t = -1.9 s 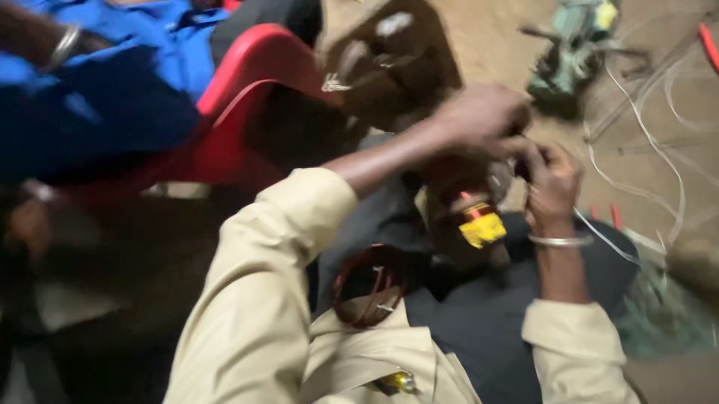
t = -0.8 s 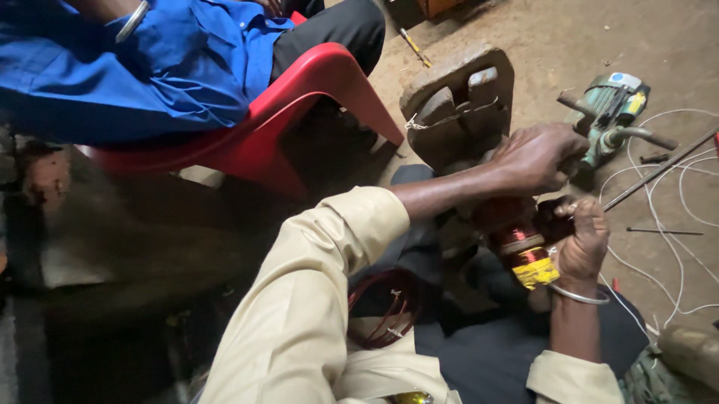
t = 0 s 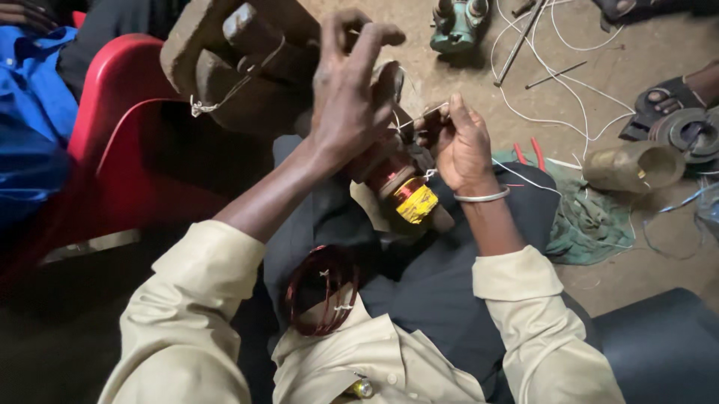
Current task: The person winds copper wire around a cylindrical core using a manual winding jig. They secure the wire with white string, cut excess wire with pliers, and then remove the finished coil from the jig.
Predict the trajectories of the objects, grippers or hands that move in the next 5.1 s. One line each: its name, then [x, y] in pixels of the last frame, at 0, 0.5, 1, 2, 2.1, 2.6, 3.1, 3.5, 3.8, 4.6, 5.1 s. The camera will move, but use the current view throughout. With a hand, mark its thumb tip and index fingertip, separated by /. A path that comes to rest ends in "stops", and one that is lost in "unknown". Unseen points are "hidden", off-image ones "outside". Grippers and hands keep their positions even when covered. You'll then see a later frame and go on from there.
wooden winding spindle with copper wire and yellow tape: [382, 166] [377, 161] [390, 149] [415, 139] [417, 138] [399, 145] [402, 147] [411, 143] [417, 139] [415, 135] [414, 146]
left hand: [393, 63]/[396, 33] [392, 84]/[390, 63] [401, 101]/[399, 82] [432, 63]/[435, 63] [430, 72]/[432, 66] [413, 75]/[412, 64] [418, 78]/[417, 68] [425, 68]/[420, 61] [433, 67]/[435, 57] [443, 50]/[440, 46] [447, 71]/[439, 65]
right hand: [461, 97]/[447, 112] [428, 106]/[418, 98] [448, 95]/[458, 81] [550, 64]/[517, 61] [548, 63]/[518, 62] [536, 72]/[505, 72] outside/[673, 40] [695, 32]/[673, 27] [349, 324]/[337, 312] [505, 245]/[536, 218] [630, 139]/[589, 133]

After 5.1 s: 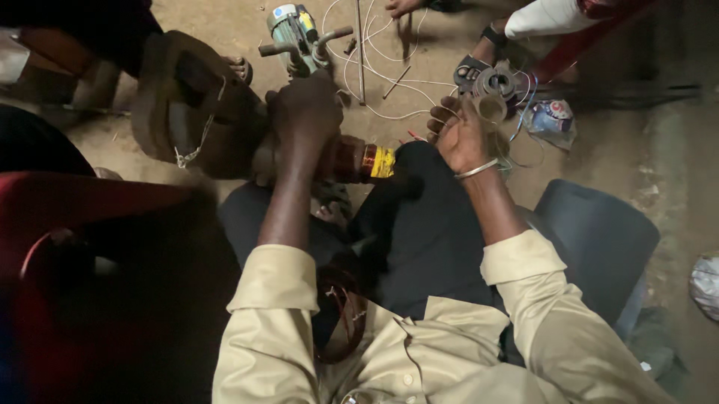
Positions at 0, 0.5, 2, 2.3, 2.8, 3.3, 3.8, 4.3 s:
red-handled metal snips: [404, 31] hidden [412, 148] [391, 143] [386, 143] [427, 136] [575, 213] hidden
left hand: [334, 93]/[325, 93] [328, 94]/[325, 90] [338, 109]/[334, 98] [337, 110]/[335, 100] [329, 108]/[332, 104] [329, 79]/[320, 66] [320, 95]/[308, 88] [329, 97]/[319, 89]
right hand: [467, 87]/[443, 96] [482, 73]/[473, 74] [445, 187]/[414, 143] [423, 180]/[400, 137] [412, 180]/[393, 142] [455, 176]/[438, 130] [582, 242]/[571, 240] [495, 254]/[503, 264]

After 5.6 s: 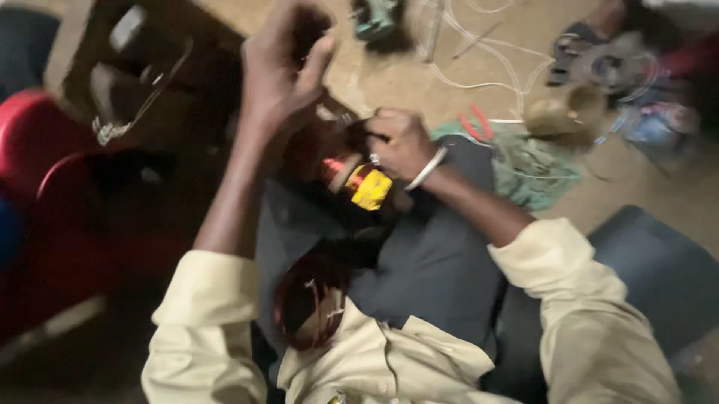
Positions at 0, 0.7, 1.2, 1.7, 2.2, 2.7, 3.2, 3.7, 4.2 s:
wooden winding spindle with copper wire and yellow tape: [320, 157] [320, 157] [320, 157] [320, 157] [353, 148] [354, 151] [341, 159] stops
left hand: [330, 36]/[316, 22] [317, 38]/[304, 44] [314, 56]/[310, 45] [320, 59]/[310, 43] [330, 157]/[334, 133] [333, 167]/[345, 138] [348, 161]/[348, 153] [329, 129]/[315, 110] [339, 171]/[339, 145]
right hand: [376, 142]/[382, 138] [348, 171]/[361, 161] [349, 171]/[338, 162] [338, 143]/[327, 155] [341, 125]/[308, 152] [340, 114]/[303, 153] [346, 110]/[298, 141] [344, 106]/[309, 148] [342, 107]/[314, 146]

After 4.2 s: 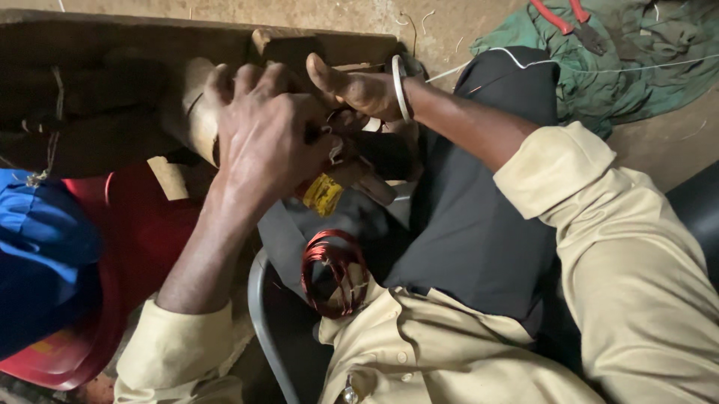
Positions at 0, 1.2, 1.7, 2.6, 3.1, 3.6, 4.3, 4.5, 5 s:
long white string: [521, 65] [521, 65] [521, 65] [521, 65] outside [514, 52] [496, 75] [488, 74] [480, 76]
wooden winding spindle with copper wire and yellow tape: [288, 159] [297, 155] [303, 148] [307, 140] [303, 149] [306, 129] [321, 131] [322, 131] [319, 139]
left hand: [330, 144]/[323, 111] [300, 103]/[281, 85] [316, 138]/[303, 104] [332, 115]/[341, 92] [338, 84]/[347, 56] [337, 45]/[324, 36] [324, 83]/[306, 86] [353, 91]/[320, 87] [340, 98]/[329, 79]
right hand: [317, 62]/[308, 111] [358, 127]/[344, 114] [375, 160]/[350, 125] [381, 158]/[341, 135] outside [342, 77]/[333, 63] [353, 72]/[355, 77] [355, 73]/[357, 76] [358, 70]/[369, 73]

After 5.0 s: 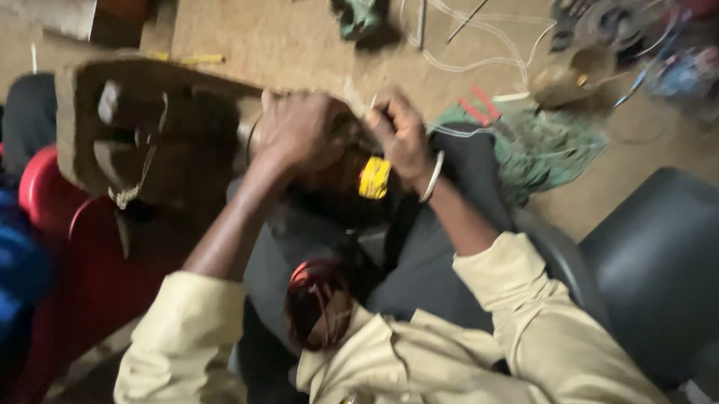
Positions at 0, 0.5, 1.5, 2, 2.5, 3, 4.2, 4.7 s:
left hand: [356, 133]/[346, 121] [355, 133]/[347, 126] [351, 121]/[343, 113] [342, 129]/[328, 125] [344, 138]/[335, 127] [352, 113]/[331, 114] [347, 130]/[326, 127] [345, 129]/[335, 121]
right hand: [368, 116]/[375, 120] [365, 115]/[372, 114] [353, 130]/[367, 99] [359, 131]/[350, 119] [357, 130]/[360, 133] [365, 130]/[376, 130] [360, 135]/[354, 122] [350, 138]/[353, 136]

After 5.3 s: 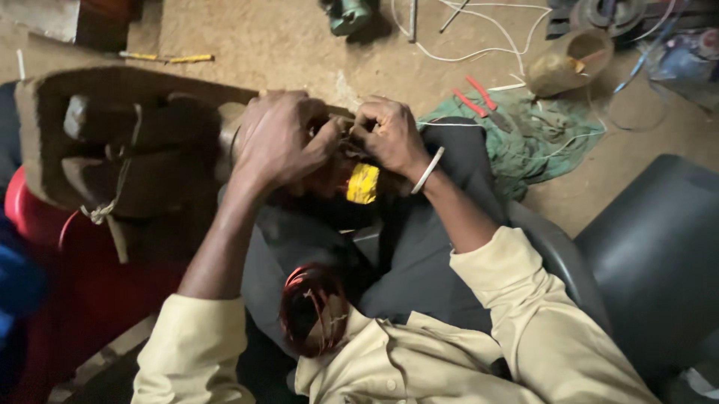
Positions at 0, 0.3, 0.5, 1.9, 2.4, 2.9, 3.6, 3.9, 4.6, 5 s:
red-handled metal snips: hidden hidden hidden hidden [484, 240] [512, 242] [558, 244] [683, 232] [600, 192] [620, 194]
long white string: [449, 125] [450, 124] [453, 124] [428, 98] stops
wooden winding spindle with copper wire and yellow tape: [320, 171] [319, 169] [317, 167] hidden hidden [277, 188] [313, 162] [315, 161] [335, 152] [339, 134]
right hand: [349, 128]/[364, 126] [348, 127]/[360, 124] [359, 124]/[360, 129] [585, 199]/[585, 201] [492, 280]/[497, 287] [506, 249]/[511, 253] [543, 248]/[543, 252] [694, 221]/[679, 218] [623, 193]/[619, 188] [680, 181]/[664, 162]

